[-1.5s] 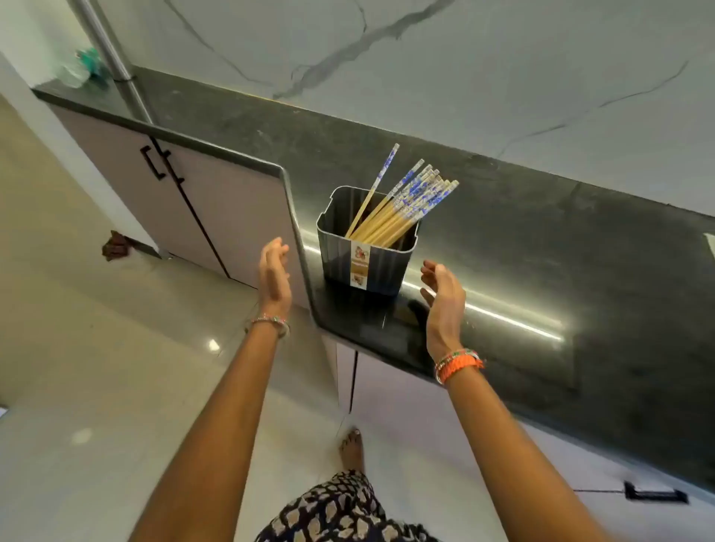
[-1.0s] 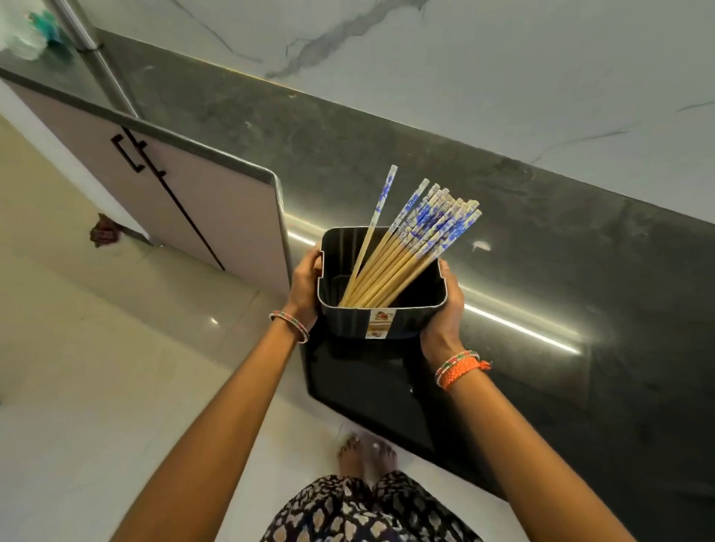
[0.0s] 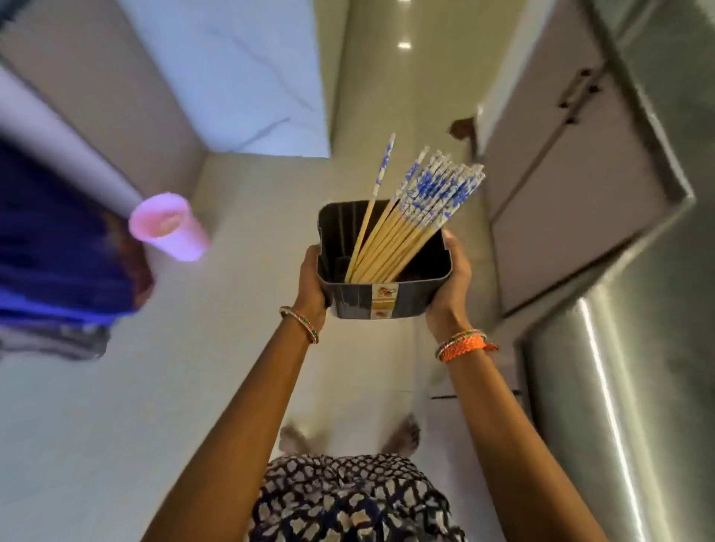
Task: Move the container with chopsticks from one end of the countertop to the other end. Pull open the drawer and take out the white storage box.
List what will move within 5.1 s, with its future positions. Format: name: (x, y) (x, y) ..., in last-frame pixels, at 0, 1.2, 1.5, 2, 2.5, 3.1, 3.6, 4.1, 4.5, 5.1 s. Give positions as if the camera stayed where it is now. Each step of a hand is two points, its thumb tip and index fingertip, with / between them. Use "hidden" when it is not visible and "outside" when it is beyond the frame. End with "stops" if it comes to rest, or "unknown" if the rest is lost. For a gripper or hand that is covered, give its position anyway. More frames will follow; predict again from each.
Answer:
dark ribbed plastic container: (382, 266) outside outside outside outside outside stops
left hand: (324, 243)/(349, 254) outside outside outside outside outside outside outside outside outside
right hand: (441, 230)/(419, 224) outside outside outside outside outside outside outside outside outside

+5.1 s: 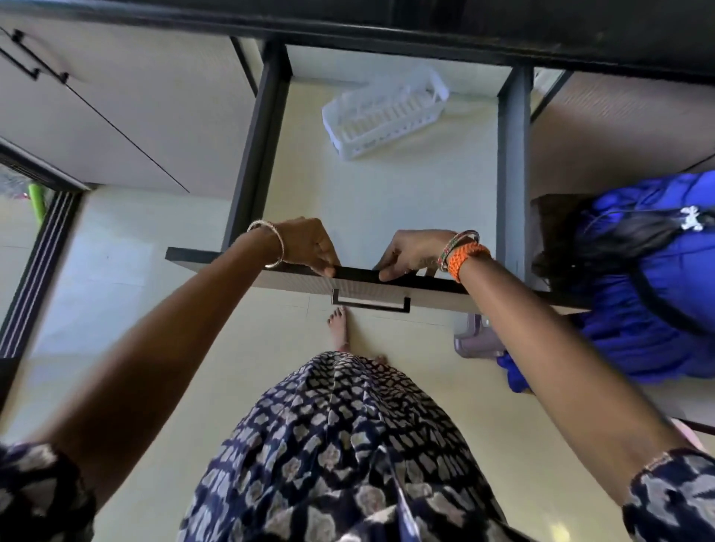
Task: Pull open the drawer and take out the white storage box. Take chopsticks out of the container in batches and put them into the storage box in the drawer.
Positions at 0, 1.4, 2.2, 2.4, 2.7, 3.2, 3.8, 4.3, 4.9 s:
drawer with black handle: (380, 196) (386, 224) stops
white slotted storage box: (385, 113) (392, 156) (384, 220) stops
bunch of blue-tipped wooden chopsticks: hidden hidden hidden hidden hidden outside outside (390, 193) (382, 203)
left hand: (331, 279)/(338, 271) (341, 182)/(376, 176) (366, 42)/(382, 44) outside outside outside outside (317, 197)/(323, 206) (317, 208)/(318, 212)
right hand: (375, 279)/(372, 271) (426, 184)/(406, 182) (443, 33)/(429, 34) outside outside outside outside (423, 196)/(427, 187) (421, 182)/(405, 193)

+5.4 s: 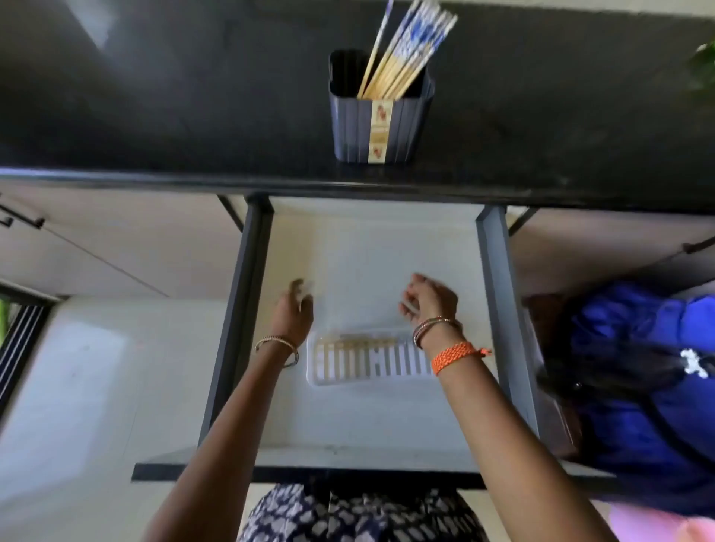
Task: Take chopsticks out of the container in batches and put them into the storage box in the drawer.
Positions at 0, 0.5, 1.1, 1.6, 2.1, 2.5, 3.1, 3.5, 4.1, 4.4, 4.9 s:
bunch of blue-tipped wooden chopsticks: hidden hidden (430, 57) (488, 14) (436, 250) (388, 347) (378, 349) hidden hidden hidden hidden
bunch of blue-tipped wooden chopsticks: hidden hidden hidden hidden hidden hidden hidden hidden (426, 58) (426, 61) (496, 6)
left hand: (309, 296)/(305, 281) (361, 94)/(367, 96) (365, 96)/(369, 101) (374, 78)/(377, 54) (300, 271)/(308, 252) (303, 348)/(313, 358) (310, 350)/(318, 356) (308, 282)/(314, 266) (360, 93)/(361, 107) (362, 94)/(362, 101) (396, 47)/(397, 20)
right hand: (409, 287)/(411, 282) (420, 44)/(436, 52) (446, 26)/(439, 44) outside (486, 253)/(489, 254) (428, 336)/(424, 336) (401, 353)/(400, 346) (412, 270)/(409, 257) (433, 39)/(448, 54) (438, 31)/(441, 44) outside

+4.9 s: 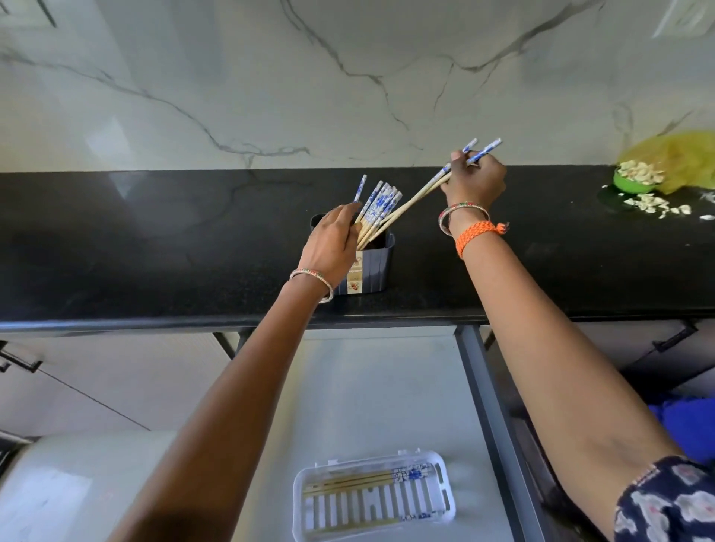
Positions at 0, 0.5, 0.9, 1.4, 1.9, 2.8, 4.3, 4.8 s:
bunch of blue-tipped wooden chopsticks: (427, 191) (407, 324) (381, 478) (367, 500) (367, 497) hidden hidden hidden
bunch of blue-tipped wooden chopsticks: hidden hidden hidden hidden hidden hidden (383, 223) (463, 216)
left hand: (356, 223)/(356, 204) (372, 334)/(366, 359) (285, 465)/(300, 457) (294, 511)/(298, 525) (297, 505)/(299, 503) (297, 500)/(298, 508) (327, 250)/(342, 245) (372, 249)/(382, 231)
right hand: (453, 158)/(452, 170) (421, 315)/(457, 307) (392, 475)/(368, 466) (385, 493)/(360, 486) (385, 499)/(357, 483) (379, 488)/(352, 475) (396, 205)/(403, 215) (515, 192)/(507, 191)

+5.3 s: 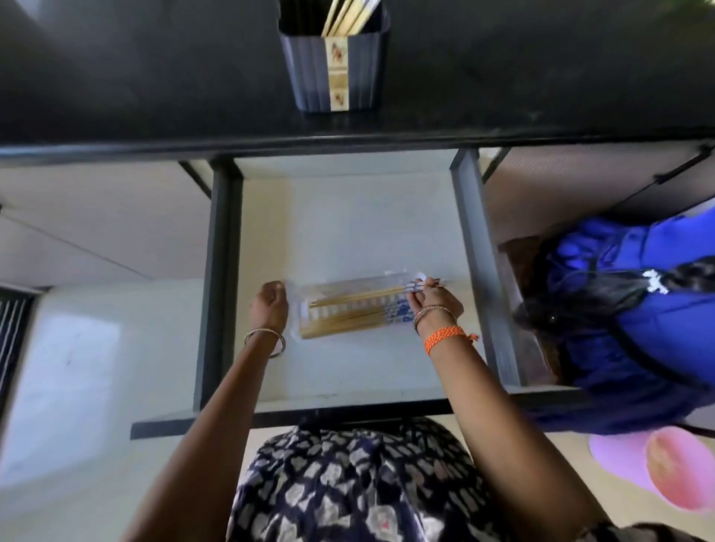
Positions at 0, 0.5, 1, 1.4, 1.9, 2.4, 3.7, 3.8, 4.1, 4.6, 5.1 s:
bunch of blue-tipped wooden chopsticks: (375, 294) (358, 301) hidden hidden hidden hidden hidden hidden hidden hidden hidden
bunch of blue-tipped wooden chopsticks: hidden hidden hidden hidden outside outside (362, 299) stops
left hand: (280, 288)/(285, 288) (292, 306)/(296, 309) (292, 305)/(300, 311) (277, 218)/(278, 202) (319, 44)/(330, 24) (321, 45)/(331, 22) (288, 312)/(291, 306) (289, 316)/(298, 313) (290, 315)/(294, 311) (290, 313)/(295, 315) (289, 315)/(295, 318)
right hand: (424, 281)/(421, 279) (393, 291)/(392, 291) (374, 305)/(348, 298) (357, 227)/(341, 228) outside outside (411, 291)/(411, 291) (405, 293)/(400, 288) (387, 299)/(377, 295) (389, 288)/(381, 287) (378, 287)/(369, 286)

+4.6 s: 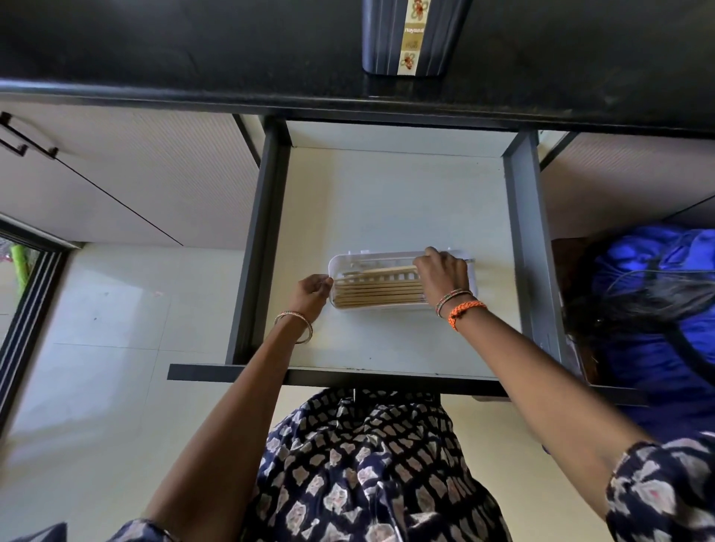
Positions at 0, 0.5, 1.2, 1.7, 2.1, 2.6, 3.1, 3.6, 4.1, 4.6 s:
bunch of blue-tipped wooden chopsticks: hidden hidden hidden outside outside outside (404, 262) (399, 270) hidden hidden
left hand: (329, 281)/(332, 283) (329, 282)/(333, 287) (349, 62)/(363, 38) outside (396, 5)/outside (386, 5)/outside (316, 260)/(322, 262) (333, 281)/(340, 286) (329, 263)/(327, 258) (376, 7)/outside
right hand: (434, 266)/(424, 265) (420, 265)/(409, 264) (461, 61)/(452, 64) outside outside outside (467, 258)/(465, 267) (444, 260)/(443, 263) (420, 262)/(422, 255) outside

